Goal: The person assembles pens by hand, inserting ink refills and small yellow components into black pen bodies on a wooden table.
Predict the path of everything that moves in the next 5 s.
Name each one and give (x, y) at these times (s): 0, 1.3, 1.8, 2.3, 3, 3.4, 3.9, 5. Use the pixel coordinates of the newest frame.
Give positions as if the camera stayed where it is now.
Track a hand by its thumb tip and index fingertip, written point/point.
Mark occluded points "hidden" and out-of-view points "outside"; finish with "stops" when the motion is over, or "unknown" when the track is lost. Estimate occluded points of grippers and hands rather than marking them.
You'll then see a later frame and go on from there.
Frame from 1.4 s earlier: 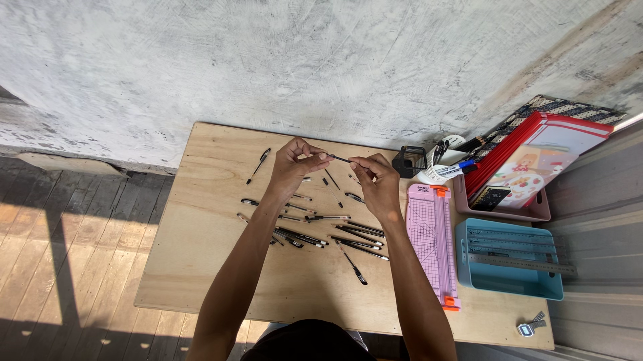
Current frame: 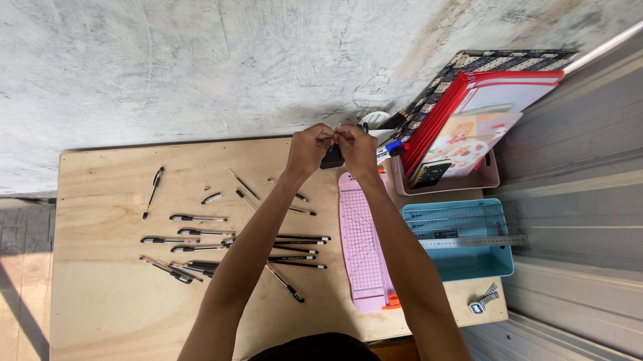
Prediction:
ink refill with yellow end: (244, 185) (244, 185) (244, 185) (244, 185) (270, 188) (253, 178) (225, 187) (213, 205)
clear pen barrel with black grip: (247, 202) (247, 202) (247, 202) (247, 202) (243, 212) (209, 197) (155, 204) (169, 225)
left hand: (332, 138)/(333, 133) (287, 145)/(288, 136) (203, 197)/(202, 189) (202, 201)/(199, 193) (252, 203)/(241, 211) (225, 194)/(222, 192) (177, 198)/(173, 193) (191, 217)/(191, 212)
right hand: (338, 135)/(339, 129) (319, 144)/(320, 134) (251, 197)/(251, 191) (251, 199)/(253, 191) (266, 200)/(268, 196) (264, 191)/(261, 185) (241, 198)/(235, 190) (218, 214)/(221, 203)

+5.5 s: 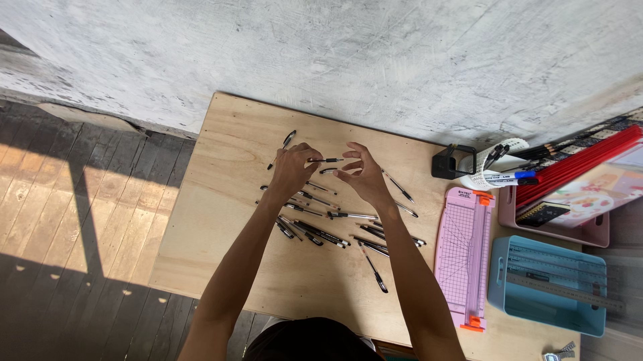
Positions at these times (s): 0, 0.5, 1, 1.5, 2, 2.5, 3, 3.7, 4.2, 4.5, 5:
clear pen barrel with black grip: (318, 160) (291, 158) (298, 155) (319, 161) (349, 177) (380, 191) (394, 195) (424, 209) (449, 212) (411, 201) (370, 185)
small metal pen tip cone: hidden (324, 161) (330, 155) (346, 162) (373, 181) (404, 197) (419, 205) (448, 218) (456, 186) (400, 183) (350, 180)
left hand: (319, 164)/(320, 161) (292, 162)/(293, 158) (298, 159)/(299, 154) (319, 164)/(320, 160) (348, 182)/(351, 177) (376, 195)/(381, 192) (389, 201)/(395, 197) (422, 213)/(425, 210) (449, 215)/(453, 207) (385, 201)/(389, 194) (328, 182)/(326, 169)
right hand: (337, 173)/(348, 147) (325, 165)/(326, 160) (330, 156)/(331, 155) (346, 165)/(347, 161) (374, 186)/(374, 183) (405, 197)/(405, 201) (415, 211)/(417, 206) (448, 222)/(446, 221) (450, 206)/(448, 199) (407, 200)/(405, 197) (363, 187)/(362, 183)

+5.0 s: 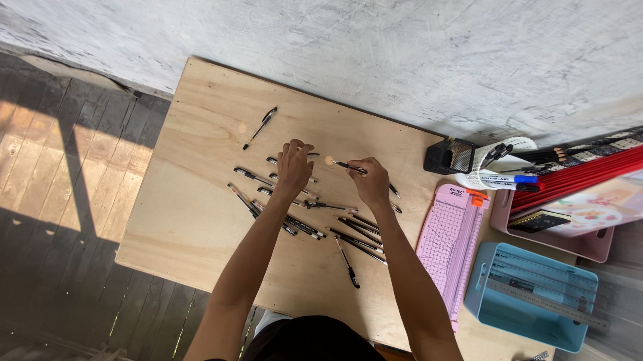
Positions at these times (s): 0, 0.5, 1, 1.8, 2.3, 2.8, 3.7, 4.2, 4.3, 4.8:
clear pen barrel with black grip: (357, 169) (353, 160) (369, 177) (465, 234) (485, 247) (517, 243) (553, 166) (545, 162) (542, 163) (548, 165)
pen cap with black clip: (310, 154) (316, 151) (349, 169) (443, 220) (473, 231) (531, 226) hidden hidden hidden hidden
left hand: (312, 163)/(311, 148) (318, 157)/(318, 149) (353, 176)/(357, 167) (446, 230)/(457, 220) (471, 242)/(482, 233) (518, 235)/(523, 225) (543, 169)/(550, 162) (531, 170)/(541, 163) (530, 169)/(536, 164) (530, 167)/(532, 163)
right hand: (349, 172)/(349, 166) (348, 163)/(347, 155) (373, 185)/(372, 175) (469, 245)/(475, 233) (484, 258)/(489, 250) (521, 250)/(538, 239) (556, 173)/(564, 163) (546, 172)/(552, 161) (545, 171)/(550, 162) (563, 176)/(568, 168)

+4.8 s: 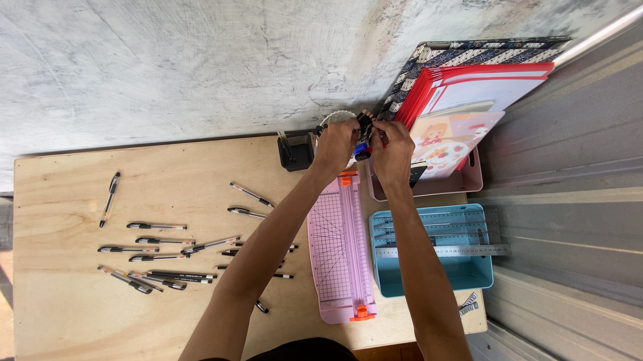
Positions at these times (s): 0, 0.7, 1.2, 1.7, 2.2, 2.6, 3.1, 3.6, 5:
uncapped black gel pen: (252, 195) (252, 195) (252, 195) (252, 195) (252, 195) (252, 195) (256, 201) (213, 212) (130, 287)
left hand: (355, 133)/(356, 128) (357, 135)/(358, 127) (353, 135)/(354, 128) (284, 146)/(284, 139) (206, 206)/(206, 203) (225, 217)/(223, 211) (242, 208)/(238, 187) (210, 217)/(210, 207) (51, 297)/(111, 268)
right hand: (376, 130)/(375, 123) (370, 133)/(371, 126) (371, 132)/(375, 127) (331, 159)/(333, 153) (254, 210)/(254, 202) (268, 216)/(268, 208) (271, 211)/(273, 204) (244, 212)/(245, 205) (181, 274)/(160, 258)

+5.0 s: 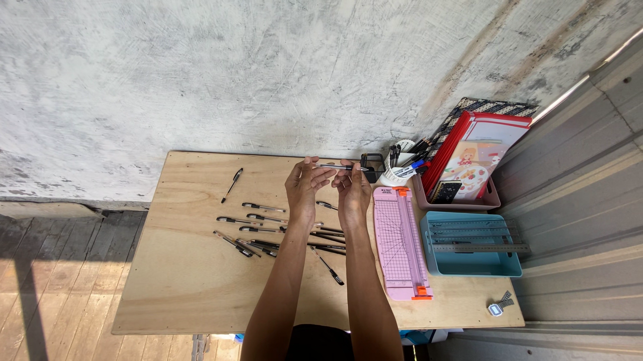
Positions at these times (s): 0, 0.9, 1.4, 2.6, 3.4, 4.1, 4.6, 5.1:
uncapped black gel pen: (335, 167) (337, 172) (332, 175) (353, 168) (407, 170) (387, 157) stops
left hand: (307, 160)/(320, 163) (308, 167)/(321, 164) (330, 174)/(313, 159) (321, 161)/(334, 163) (389, 178)/(389, 177) (379, 173)/(377, 167) (377, 170)/(374, 164) (380, 168)/(376, 163)
right hand: (359, 165)/(343, 162) (356, 171)/(341, 168) (341, 175)/(341, 171) (369, 167)/(353, 168) (419, 166)/(419, 167) (391, 157)/(392, 150) (389, 155)/(391, 150) (384, 163)/(387, 157)

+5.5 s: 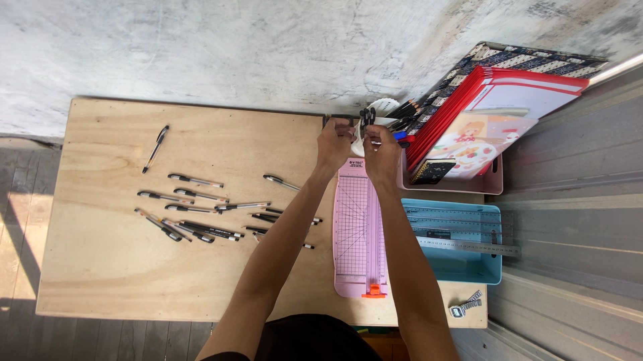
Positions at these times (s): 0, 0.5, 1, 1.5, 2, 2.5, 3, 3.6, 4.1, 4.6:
capped black gel pen: (196, 180) (196, 180) (196, 180) (196, 178) (224, 145) (279, 179) (273, 182) (269, 181) (277, 177) (270, 185)
left hand: (347, 132)/(347, 121) (264, 156)/(264, 152) (185, 180)/(178, 171) (184, 173)/(177, 173) (196, 141)/(205, 132) (243, 163)/(251, 149) (216, 171)/(233, 143) (209, 163)/(240, 144) (219, 162)/(247, 148) (230, 170)/(246, 155)
right hand: (366, 137)/(369, 128) (299, 162)/(297, 155) (232, 184)/(232, 175) (221, 182)/(223, 180) (276, 149)/(273, 140) (329, 183)/(331, 159) (338, 186)/(327, 160) (329, 184)/(318, 160) (333, 181)/(327, 162) (311, 181)/(317, 170)

